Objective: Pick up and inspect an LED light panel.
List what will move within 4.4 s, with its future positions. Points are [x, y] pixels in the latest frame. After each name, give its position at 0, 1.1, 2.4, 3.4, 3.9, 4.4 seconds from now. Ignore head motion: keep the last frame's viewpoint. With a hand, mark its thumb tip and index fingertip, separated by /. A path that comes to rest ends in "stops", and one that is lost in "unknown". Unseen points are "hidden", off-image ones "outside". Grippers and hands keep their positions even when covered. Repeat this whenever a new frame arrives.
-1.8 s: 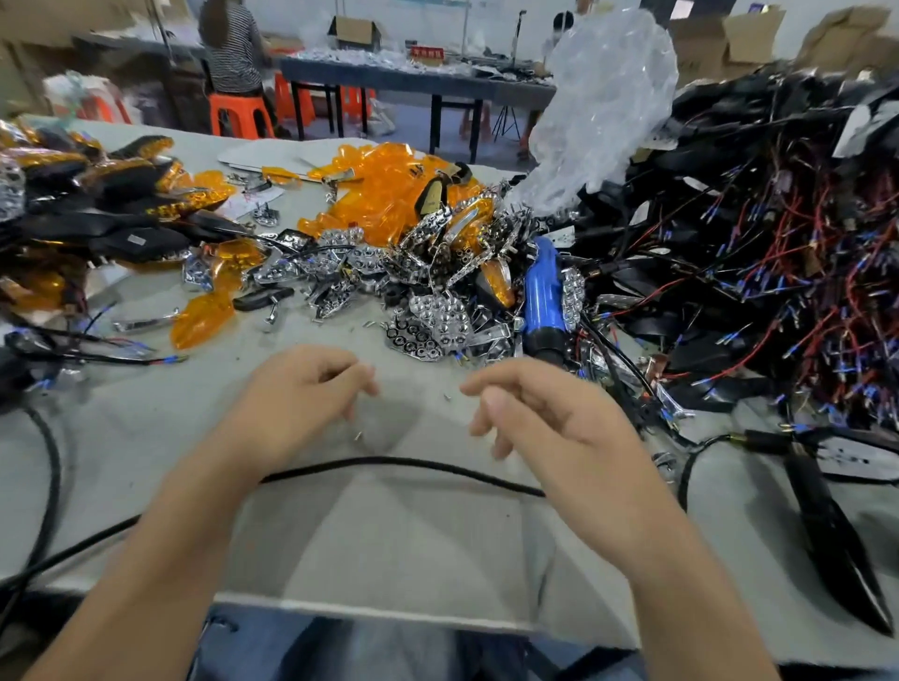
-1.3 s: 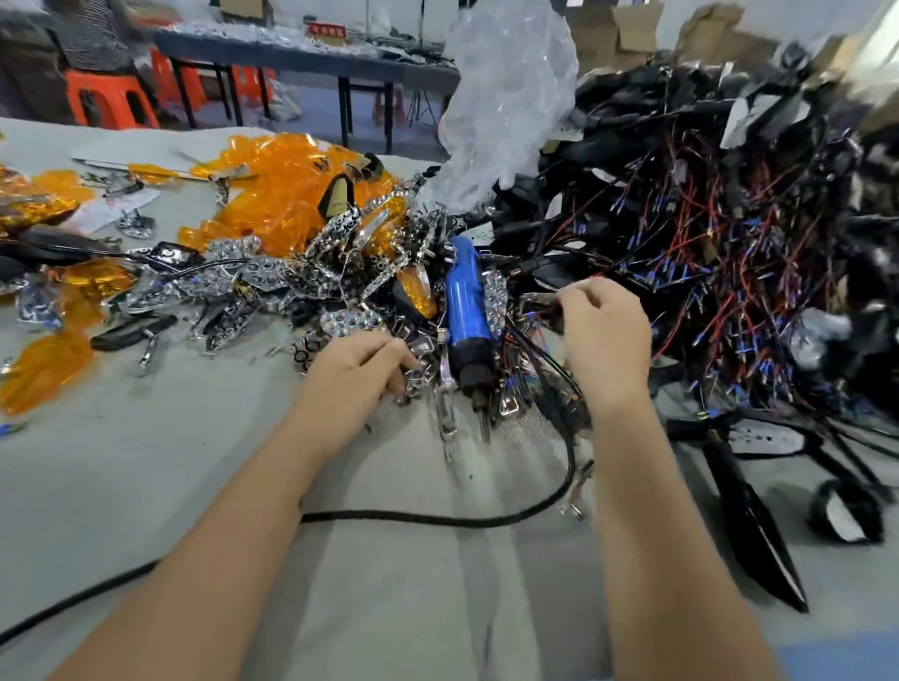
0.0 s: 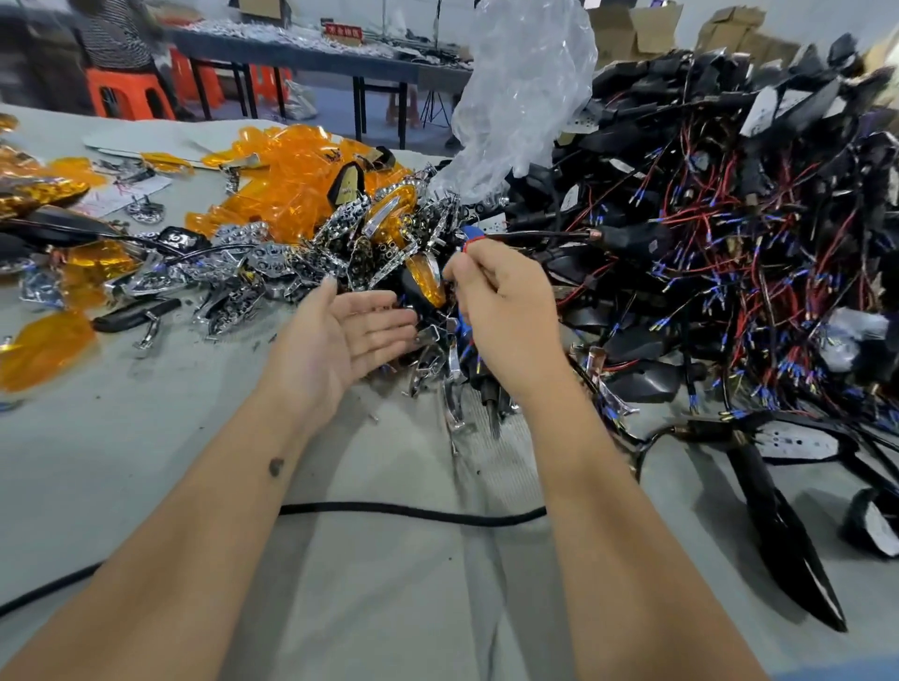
black lamp housing with white LED panel and wires: [649, 241] [541, 252] [397, 277] [248, 241] [314, 264] [357, 294]
chrome honeycomb reflector: hidden hidden hidden [365, 322] [355, 315] [401, 282]
left hand: [329, 280]/[398, 303] [356, 280]/[381, 298] [382, 300]/[395, 320] [246, 266]/[272, 286] [298, 292]/[312, 303] [329, 309]/[348, 313]
right hand: [459, 261]/[461, 297] [426, 264]/[423, 316] [376, 325]/[376, 295] [400, 308]/[383, 315] [367, 304]/[371, 289] [404, 267]/[414, 256]

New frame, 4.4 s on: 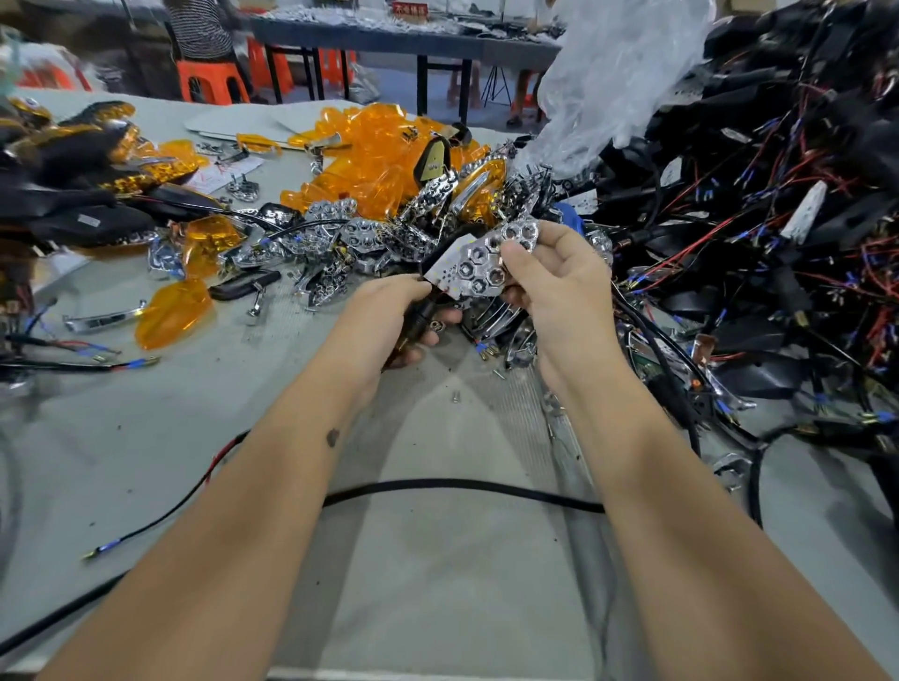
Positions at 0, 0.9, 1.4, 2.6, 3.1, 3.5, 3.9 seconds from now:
chrome honeycomb reflector: [493, 258] [483, 267] [481, 265] [476, 276] [477, 270] [472, 269] [471, 274]
left hand: [421, 284]/[440, 289] [438, 311]/[471, 290] [470, 297]/[478, 278] [468, 319]/[471, 293] [456, 289]/[466, 296] [445, 259]/[465, 264] [465, 261]/[473, 276]
right hand: [502, 242]/[511, 231] [496, 252]/[513, 232] [492, 252]/[515, 229] [508, 256]/[517, 247] [489, 254]/[502, 229] [511, 230]/[485, 220] [502, 241]/[475, 234]

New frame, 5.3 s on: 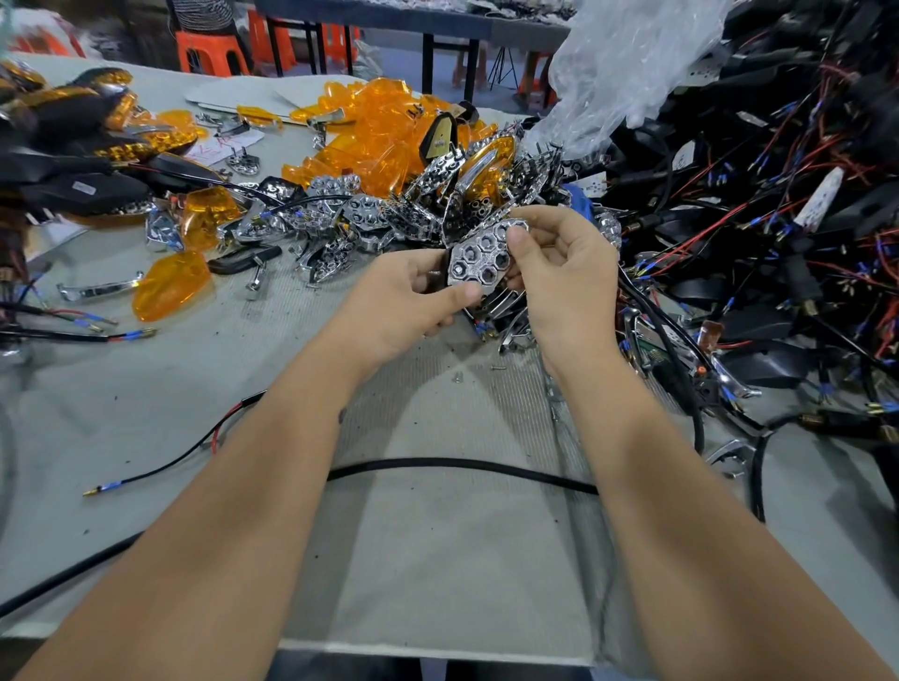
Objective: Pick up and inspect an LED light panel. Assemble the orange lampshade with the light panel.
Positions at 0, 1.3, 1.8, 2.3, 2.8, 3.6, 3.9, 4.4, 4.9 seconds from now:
black lamp housing with white LED panel and wires: [461, 261] [466, 264] [445, 239] [333, 254] hidden hidden [349, 265] stops
chrome honeycomb reflector: [485, 254] [487, 251] [456, 223] [350, 251] hidden hidden [343, 264] stops
orange lampshade: hidden hidden hidden hidden hidden [357, 194] [387, 162] [420, 246] [434, 255]
left hand: [482, 290]/[484, 277] [442, 229]/[471, 267] [431, 243]/[451, 243] [328, 253]/[333, 262] [381, 256]/[395, 238] [348, 236]/[371, 205] [343, 191]/[329, 159] [416, 235]/[412, 197] [415, 239]/[434, 233]
right hand: [509, 232]/[509, 216] [496, 223]/[477, 246] [524, 209]/[486, 214] [470, 261]/[467, 242] [488, 151]/[485, 124] [384, 192]/[389, 194] [418, 146]/[427, 174] [555, 213]/[547, 247] [474, 340]/[480, 285]

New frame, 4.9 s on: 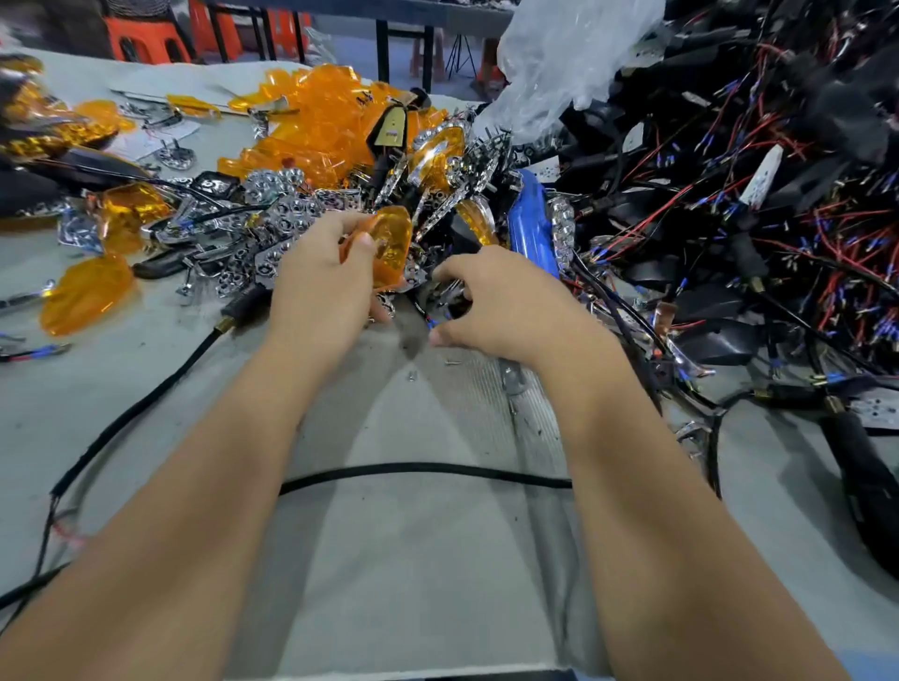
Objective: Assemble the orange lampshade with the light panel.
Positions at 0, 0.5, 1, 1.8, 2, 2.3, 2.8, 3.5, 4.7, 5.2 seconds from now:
orange lampshade: [381, 247] [366, 249] [360, 245] [392, 267] [398, 267] [410, 247] [387, 235] [420, 219] [400, 231] [410, 232]
chrome trim strip: hidden hidden hidden [474, 217] [482, 211] [456, 206] [457, 200] [475, 199] [415, 229] [432, 223]
left hand: [359, 231]/[380, 224] [357, 254]/[373, 236] [334, 251]/[348, 235] [384, 285]/[403, 256] [393, 244]/[406, 247] [419, 260]/[379, 202] [387, 251]/[352, 214] [403, 241]/[391, 205] [415, 249]/[422, 234] [416, 246]/[419, 230]
right hand: [430, 335]/[434, 277] [454, 245]/[452, 270] [456, 295]/[437, 279] [486, 206]/[486, 258] [475, 229]/[473, 215] [445, 217]/[449, 227] [460, 215]/[436, 227] [473, 204]/[445, 220] [421, 232]/[411, 220] [448, 224]/[428, 216]

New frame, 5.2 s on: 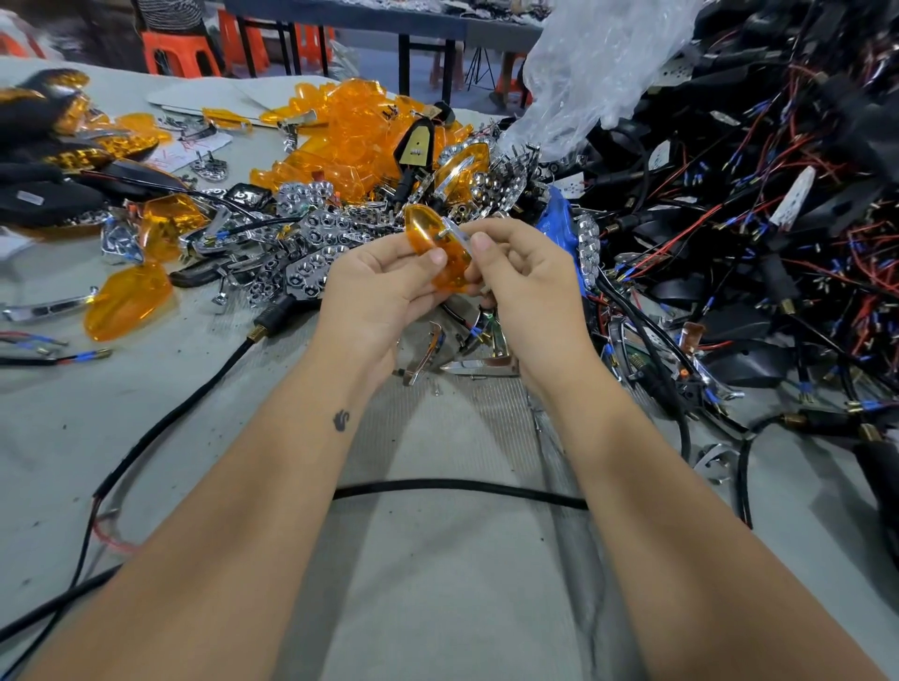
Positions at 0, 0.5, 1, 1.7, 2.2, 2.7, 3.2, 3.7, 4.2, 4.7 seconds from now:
orange lampshade: [438, 247] [440, 245] [436, 241] [428, 244] [436, 246] [419, 233] [422, 230] [427, 232] [453, 253] [406, 219]
chrome trim strip: [461, 239] [467, 234] [461, 234] [442, 240] [449, 246] [436, 246] [425, 241] [428, 247] [464, 264] [419, 232]
left hand: [443, 260]/[447, 245] [445, 258]/[443, 242] [444, 257]/[446, 240] [427, 257]/[439, 245] [432, 257]/[448, 242] [412, 226]/[416, 220] [435, 229]/[426, 224] [438, 231]/[430, 222] [445, 250]/[465, 232] [228, 211]/[265, 189]
right hand: [476, 240]/[457, 232] [481, 234]/[468, 232] [471, 244]/[466, 250] [451, 249]/[449, 259] [451, 250]/[451, 264] [474, 226]/[458, 241] [441, 245]/[444, 255] [429, 244]/[446, 275] [426, 288]/[442, 253] [359, 232]/[381, 242]

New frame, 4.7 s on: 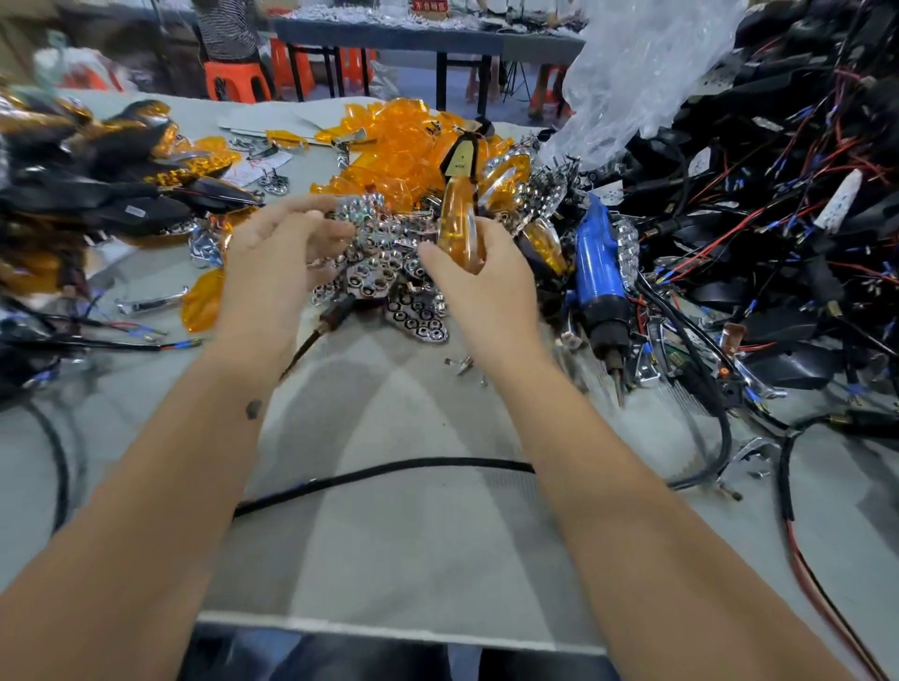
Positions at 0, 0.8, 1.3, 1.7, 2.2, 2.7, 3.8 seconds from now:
black lamp housing with white LED panel and wires: [365, 285] [380, 260] [467, 224] [455, 250] [473, 240] [478, 241] [500, 235]
chrome honeycomb reflector: [371, 275] [388, 253] [488, 215] [469, 241] hidden hidden hidden
orange lampshade: [459, 225] [490, 238] [528, 226] [512, 236] [498, 240] [500, 242] [518, 228]
chrome trim strip: [471, 236] [502, 249] [540, 238] hidden hidden hidden hidden
left hand: [306, 220]/[338, 200] [404, 285]/[376, 278] [484, 238]/[477, 228] [462, 225]/[474, 236] [492, 234]/[512, 241] [501, 240]/[515, 242] [518, 268]/[516, 244]
right hand: [418, 237]/[437, 245] [453, 254]/[472, 261] [493, 243]/[502, 227] [509, 220]/[500, 232] [498, 225]/[482, 231] [520, 206]/[509, 179] [475, 220]/[481, 258]

